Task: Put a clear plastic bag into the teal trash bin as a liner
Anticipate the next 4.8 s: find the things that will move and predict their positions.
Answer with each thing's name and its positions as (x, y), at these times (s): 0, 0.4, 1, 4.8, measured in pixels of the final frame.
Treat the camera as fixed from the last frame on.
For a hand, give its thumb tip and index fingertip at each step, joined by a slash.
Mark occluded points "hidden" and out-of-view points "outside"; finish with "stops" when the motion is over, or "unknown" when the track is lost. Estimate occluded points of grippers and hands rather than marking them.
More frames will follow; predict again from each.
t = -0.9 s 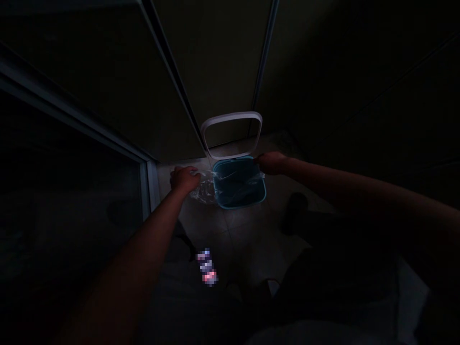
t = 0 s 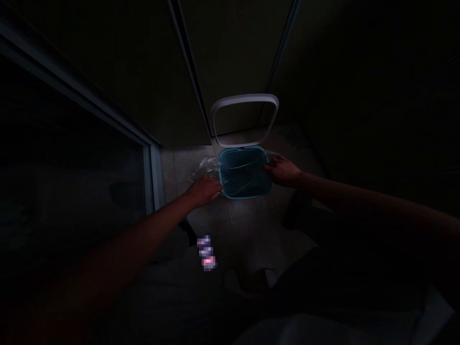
left hand: (216, 193)/(219, 192) (215, 194)/(217, 195) (217, 196)/(217, 198) (229, 128)/(228, 136)
right hand: (268, 174)/(264, 173) (278, 187)/(278, 184) (283, 179)/(282, 178) unknown

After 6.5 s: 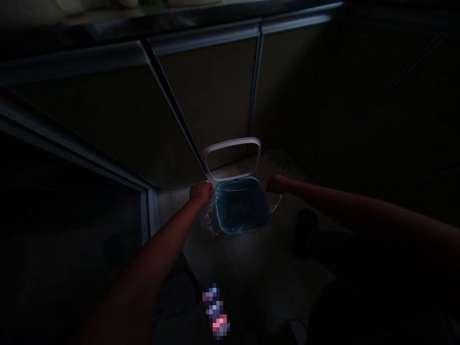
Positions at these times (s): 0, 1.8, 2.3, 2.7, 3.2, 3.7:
left hand: (213, 190)/(212, 190) (210, 195)/(211, 192) (214, 230)/(218, 226) (218, 228)/(218, 228) (217, 230)/(217, 230) (217, 234)/(218, 235)
right hand: (266, 190)/(268, 189) (271, 193)/(270, 192) (266, 203)/(264, 199) (275, 212)/(275, 211) (281, 223)/(278, 223) (275, 215)/(275, 216)

